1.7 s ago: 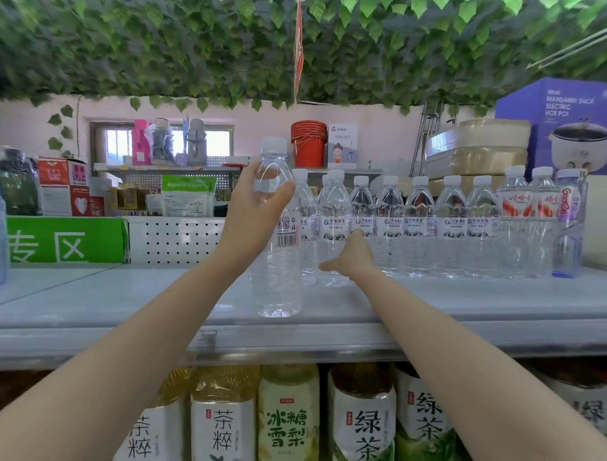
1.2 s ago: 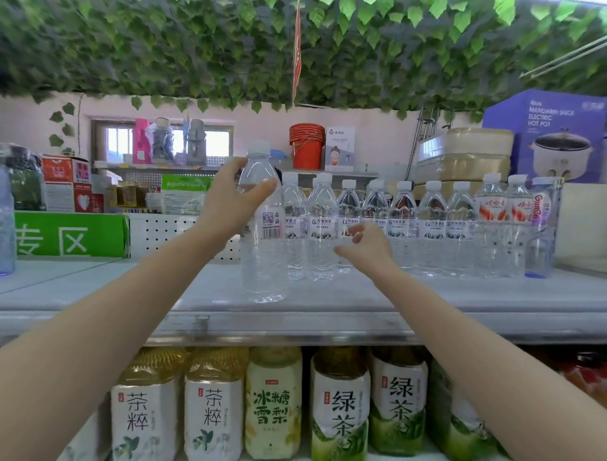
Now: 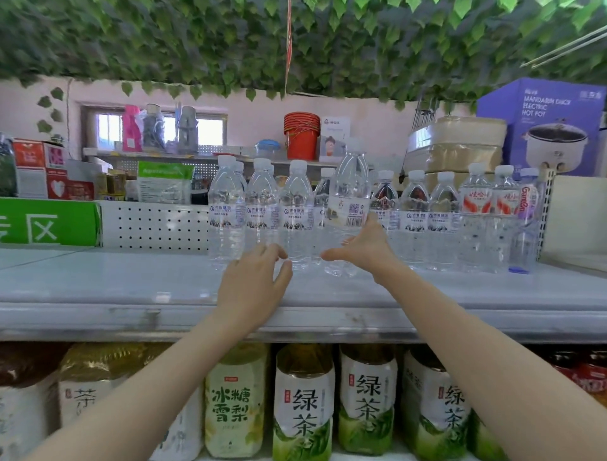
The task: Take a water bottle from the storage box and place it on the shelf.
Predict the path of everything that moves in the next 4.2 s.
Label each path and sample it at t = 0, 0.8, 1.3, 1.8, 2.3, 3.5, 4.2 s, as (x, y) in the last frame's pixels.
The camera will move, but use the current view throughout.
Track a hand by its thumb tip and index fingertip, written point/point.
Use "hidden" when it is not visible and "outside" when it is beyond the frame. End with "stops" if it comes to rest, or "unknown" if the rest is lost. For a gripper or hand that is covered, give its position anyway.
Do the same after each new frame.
clear water bottle with white label: (347, 209) (331, 218) (335, 218) (334, 218) (333, 218) (327, 215) (327, 215)
left hand: (288, 259)/(284, 255) (286, 262)/(280, 263) (283, 261)/(279, 262) (282, 263)/(281, 262) (281, 261)/(279, 261) (282, 263)/(274, 252) (239, 460)/(231, 429)
right hand: (317, 254)/(358, 214) (318, 258)/(347, 226) (320, 251)/(352, 225) (319, 247)/(350, 227) (324, 254)/(348, 234) (342, 259)/(352, 232) (401, 452)/(385, 396)

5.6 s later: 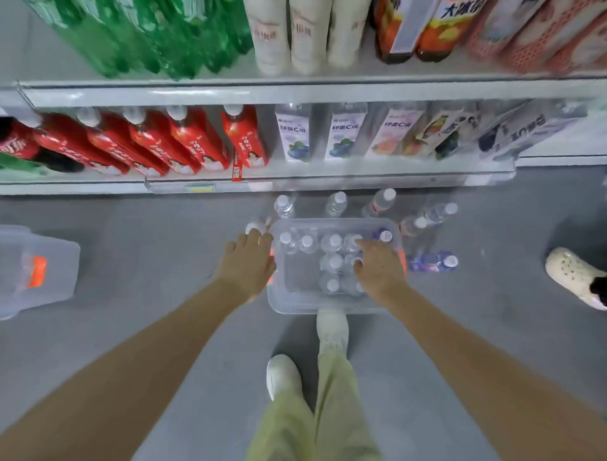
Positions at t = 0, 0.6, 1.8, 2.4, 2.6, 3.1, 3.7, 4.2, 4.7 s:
clear water bottle with white label: (307, 243) (307, 243) (332, 218) hidden hidden hidden hidden hidden hidden
clear water bottle with white label: (287, 241) (287, 241) (267, 225) hidden hidden hidden hidden hidden hidden
left hand: (270, 252)/(267, 233) (283, 249)/(282, 231) (267, 213)/(249, 188) unknown
right hand: (363, 259)/(360, 243) (312, 254)/(311, 235) (338, 220)/(363, 210) unknown

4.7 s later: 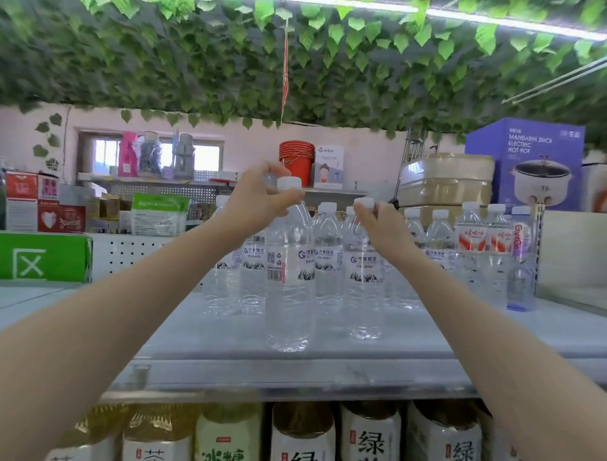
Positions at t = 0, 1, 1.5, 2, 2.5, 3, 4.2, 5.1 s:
clear water bottle with white label: (365, 270) (363, 262) (360, 259) stops
clear water bottle with white label: (290, 266) (293, 269) (293, 269) (291, 269) (299, 261) (388, 271) (421, 268) (399, 263)
left hand: (304, 188)/(291, 172) (303, 191)/(297, 182) (302, 192)/(295, 184) (300, 192)/(294, 184) (291, 181)/(285, 176) (362, 185)/(352, 176) (360, 348)/(345, 335) (355, 346)/(342, 337)
right hand: (355, 200)/(359, 220) (348, 298)/(382, 268) (346, 291)/(379, 268) (347, 290)/(375, 273) (361, 259)/(369, 251) (375, 327)/(388, 260) (391, 300)/(435, 263) (386, 302)/(405, 278)

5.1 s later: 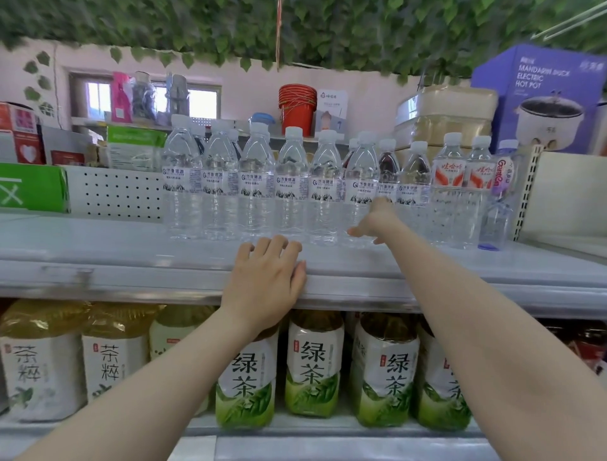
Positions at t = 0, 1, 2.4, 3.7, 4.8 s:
left hand: (297, 261)/(290, 256) (294, 286)/(290, 259) outside outside outside
right hand: (348, 232)/(372, 210) (408, 260)/(413, 229) outside outside outside

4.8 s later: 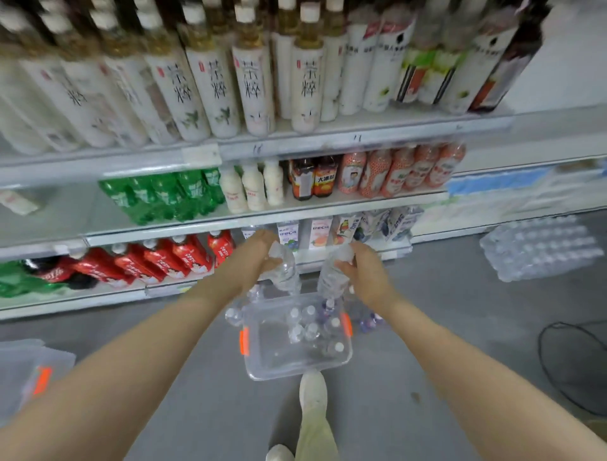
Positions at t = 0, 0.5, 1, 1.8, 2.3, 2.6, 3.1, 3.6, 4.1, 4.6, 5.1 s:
clear water bottle with white label: (335, 273) (398, 116) hidden hidden hidden hidden hidden hidden hidden outside outside
clear water bottle with white label: (284, 269) (245, 162) hidden hidden hidden hidden hidden hidden hidden hidden hidden
left hand: (277, 260)/(273, 252) (273, 90)/(268, 45) unknown
right hand: (340, 262)/(344, 261) (389, 51)/(411, 62) unknown

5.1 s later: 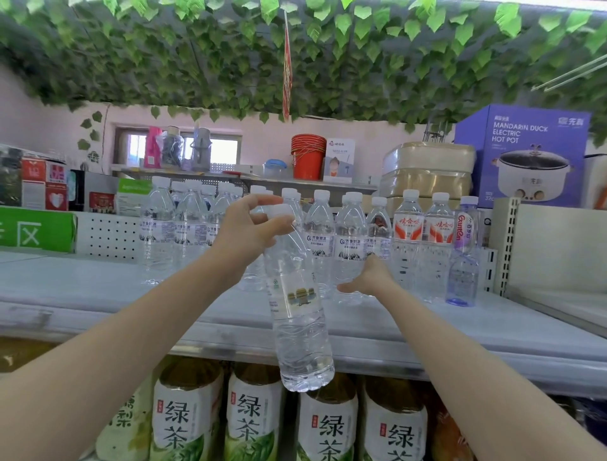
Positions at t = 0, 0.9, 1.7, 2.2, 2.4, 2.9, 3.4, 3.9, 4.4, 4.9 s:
clear water bottle with white label: (296, 298) (335, 269) (400, 244) (399, 252) (399, 253) (398, 252) (394, 252) (391, 250) stops
left hand: (294, 217)/(285, 200) (320, 193)/(313, 175) (348, 306)/(347, 290) (328, 319)/(318, 317) (327, 322)/(319, 316) (326, 323)/(317, 316) (328, 320)/(315, 313) (349, 316)/(334, 310) stops
right hand: (337, 283)/(364, 263) (316, 318)/(335, 252) (375, 276)/(417, 234) (373, 279)/(419, 243) (392, 297)/(414, 247) (386, 298)/(416, 261) (377, 298)/(409, 263) (384, 298)/(403, 269) (373, 291)/(397, 274) (381, 294)/(398, 270)

